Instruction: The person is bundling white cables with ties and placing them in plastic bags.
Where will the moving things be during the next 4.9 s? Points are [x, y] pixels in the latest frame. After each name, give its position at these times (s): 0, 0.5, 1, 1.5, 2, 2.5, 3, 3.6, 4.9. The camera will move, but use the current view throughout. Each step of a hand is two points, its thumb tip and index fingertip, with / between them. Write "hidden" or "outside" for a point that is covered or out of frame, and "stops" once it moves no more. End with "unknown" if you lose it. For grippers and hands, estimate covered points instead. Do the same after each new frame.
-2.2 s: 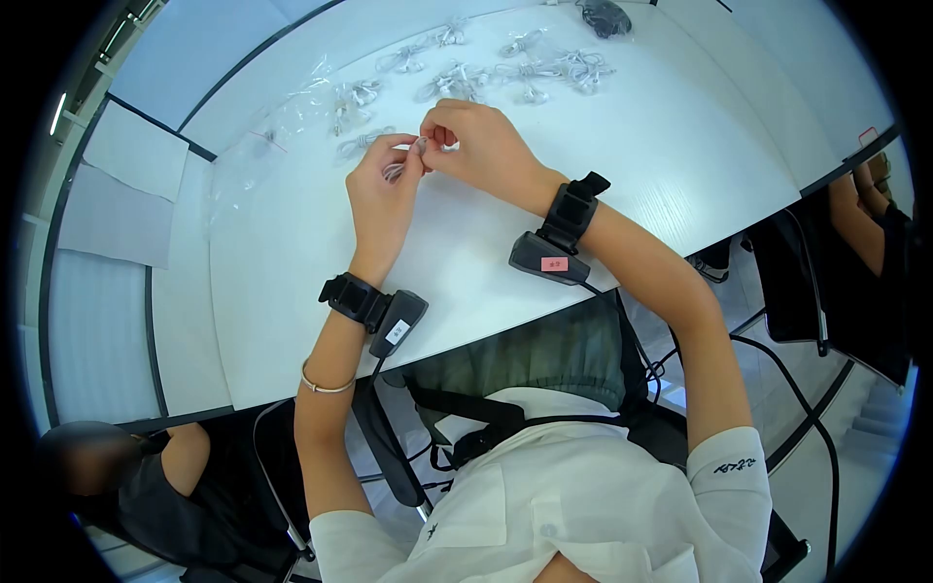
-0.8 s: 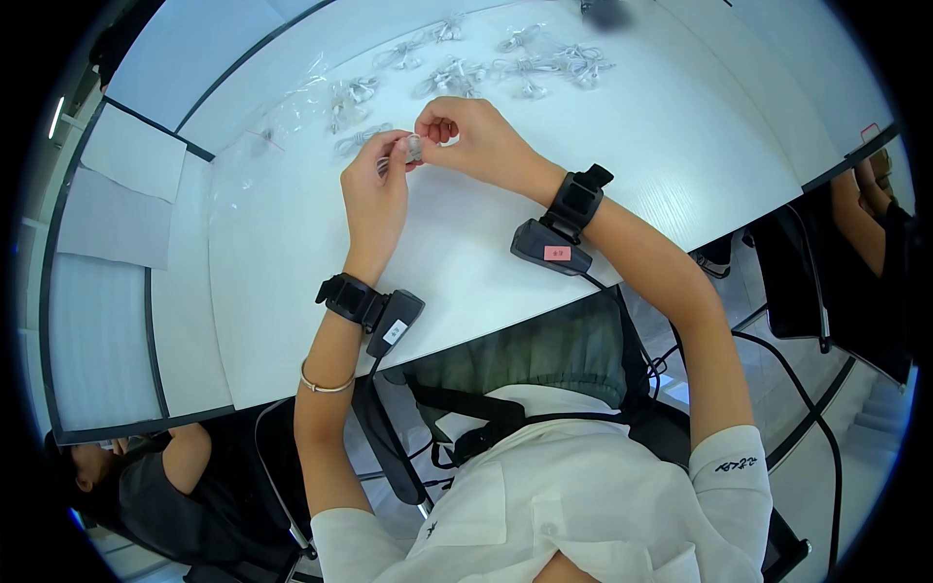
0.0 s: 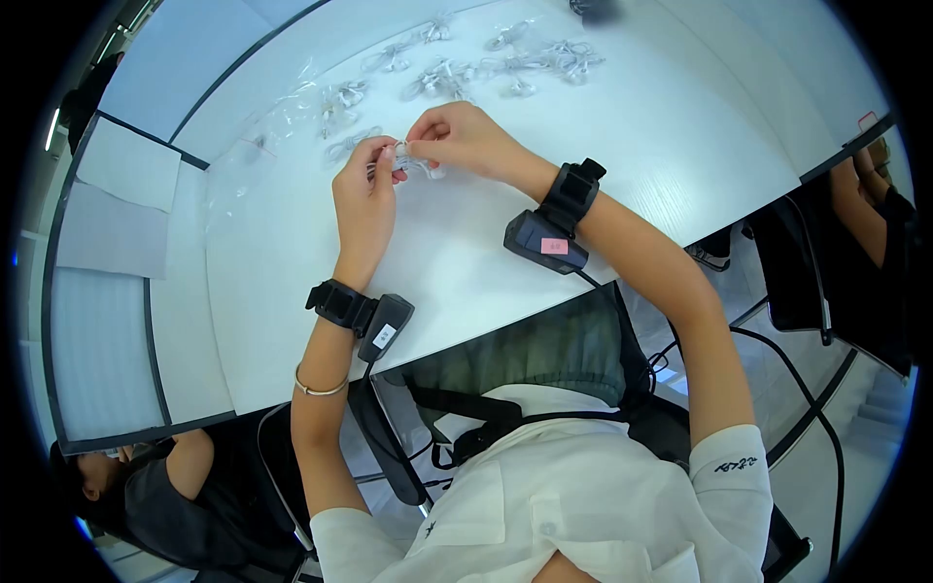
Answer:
right hand: [406, 151]/[414, 151] [407, 150]/[408, 142] [412, 140]/[408, 135] [407, 142]/[401, 137] [405, 143]/[405, 141] [404, 145]/[409, 142] [409, 139]/[412, 138] [407, 145]/[407, 136] [408, 140]/[413, 131]

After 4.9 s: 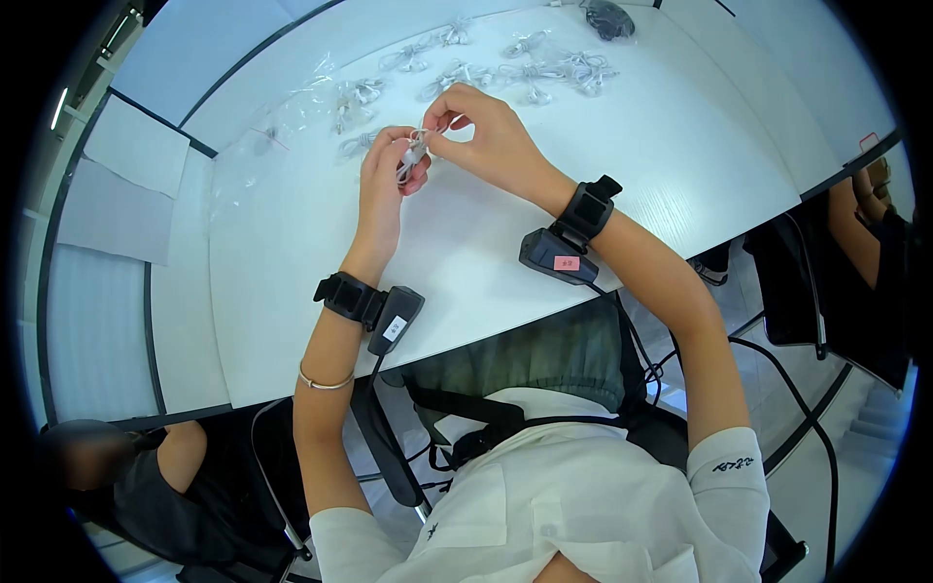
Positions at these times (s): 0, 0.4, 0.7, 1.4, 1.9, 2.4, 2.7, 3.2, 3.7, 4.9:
white wired earphones: [411, 156] [416, 149] [408, 150] [407, 146] [413, 140] [414, 137] [416, 141] [410, 144] [405, 140] [399, 139]
left hand: [404, 135]/[421, 139] [413, 141]/[413, 141] [423, 140]/[417, 139] [398, 137]/[400, 135] [405, 141]/[403, 136] [410, 140]/[402, 133] [405, 136]/[403, 135] [396, 133]/[405, 131] [390, 135]/[401, 130] [387, 137]/[393, 127]
right hand: [430, 139]/[434, 130] [429, 143]/[432, 133] [427, 142]/[428, 131] [451, 154]/[424, 136] [430, 154]/[429, 138] [432, 147]/[439, 143] [437, 145]/[442, 141] [432, 144]/[436, 139] [433, 153]/[426, 128] [439, 131]/[425, 119]

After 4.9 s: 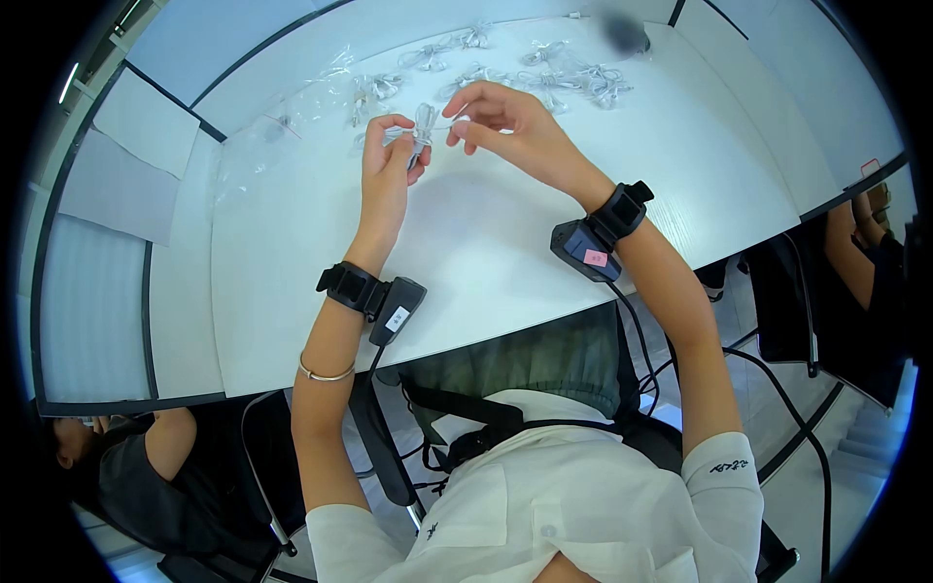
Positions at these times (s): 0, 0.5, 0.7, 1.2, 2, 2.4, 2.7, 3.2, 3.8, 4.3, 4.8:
white wired earphones: [421, 136] [439, 138] [439, 143] [440, 141] [445, 149] [447, 153] [446, 153] [447, 144] [439, 144] [437, 143] [447, 152]
left hand: [408, 133]/[414, 123] [421, 138]/[430, 135] [423, 139]/[433, 137] [421, 140]/[427, 140] [433, 142]/[436, 144] [435, 146]/[438, 142] [437, 150]/[439, 144] [434, 148]/[436, 144] [425, 146]/[429, 143] [421, 145]/[423, 139] [432, 152]/[436, 149]
right hand: [464, 130]/[450, 118] [470, 113]/[462, 108] [469, 117]/[461, 111] [464, 129]/[453, 121] [456, 147]/[451, 133] [461, 154]/[465, 143] [463, 153]/[465, 141] [458, 150]/[456, 129] [463, 154]/[472, 144] [458, 157]/[463, 149] [455, 144]/[454, 134]

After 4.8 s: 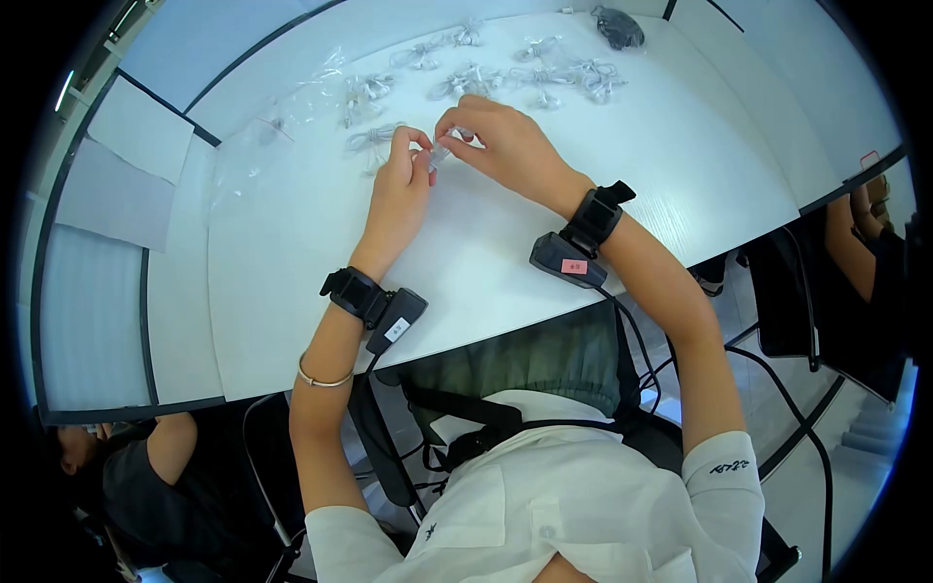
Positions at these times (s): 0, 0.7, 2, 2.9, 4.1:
right hand: [446, 143]/[445, 133] [453, 132]/[440, 117] [443, 156]/[440, 140] [442, 152]/[445, 138] [433, 160]/[432, 134]

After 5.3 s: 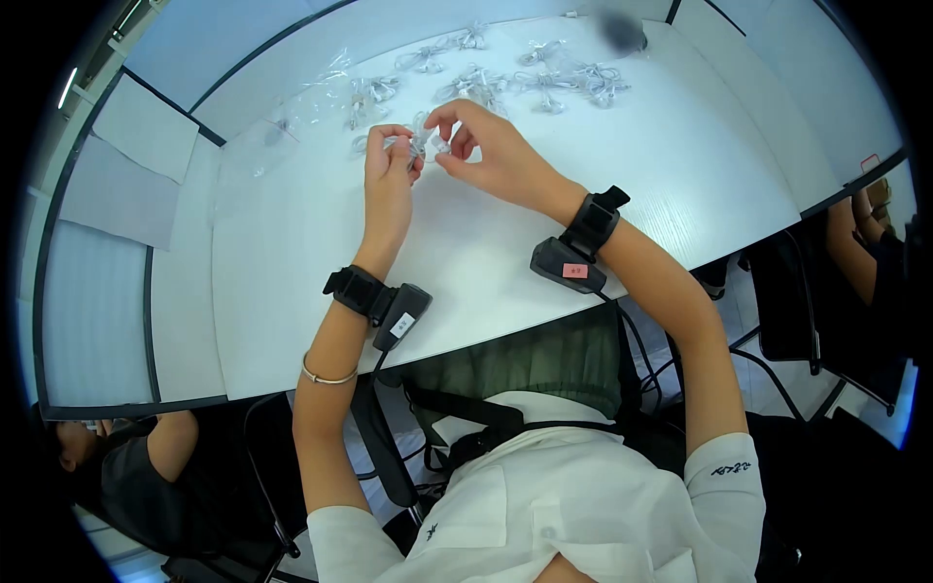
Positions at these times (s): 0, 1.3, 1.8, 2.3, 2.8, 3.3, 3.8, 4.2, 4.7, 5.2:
white wired earphones: [418, 143] [430, 142] [440, 130] [439, 128] [458, 151] [466, 148] [459, 149] stops
left hand: [402, 135]/[409, 135] [430, 149]/[436, 129] [425, 137]/[433, 131] [419, 136]/[433, 126] [445, 152]/[457, 149] [454, 163]/[460, 150] [456, 165]/[461, 156] [454, 167]/[459, 173] [461, 170]/[460, 171] [445, 148]/[462, 183]
right hand: [445, 159]/[436, 127] [439, 149]/[442, 135] [447, 145]/[441, 111] [454, 131]/[450, 104] [458, 121]/[457, 114] [456, 156]/[454, 142] [460, 137]/[459, 130] [457, 135]/[451, 125] [458, 128]/[455, 118] [480, 127]/[465, 126]

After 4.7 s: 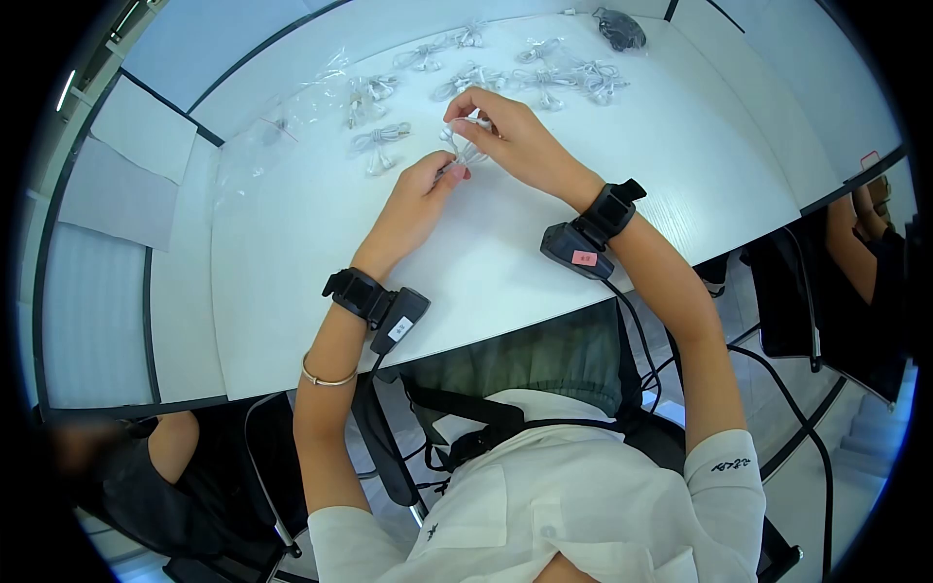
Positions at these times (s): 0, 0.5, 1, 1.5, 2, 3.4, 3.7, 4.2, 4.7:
white wired earphones: [459, 153] [455, 150] [429, 142] [421, 138] [421, 135] [426, 135] [426, 134] [428, 126] [430, 128]
left hand: [460, 168]/[458, 170] [443, 147]/[460, 182] [412, 134]/[423, 170] [406, 125]/[425, 157] [404, 124]/[431, 153] [413, 130]/[431, 158] [416, 131]/[431, 157] [422, 131]/[431, 156] [430, 138]/[429, 144]
right hand: [457, 126]/[453, 116] [478, 125]/[464, 124] [457, 146]/[452, 157] [455, 143]/[454, 152] [455, 148]/[452, 140] [448, 142]/[452, 135] [444, 138]/[448, 129] stops

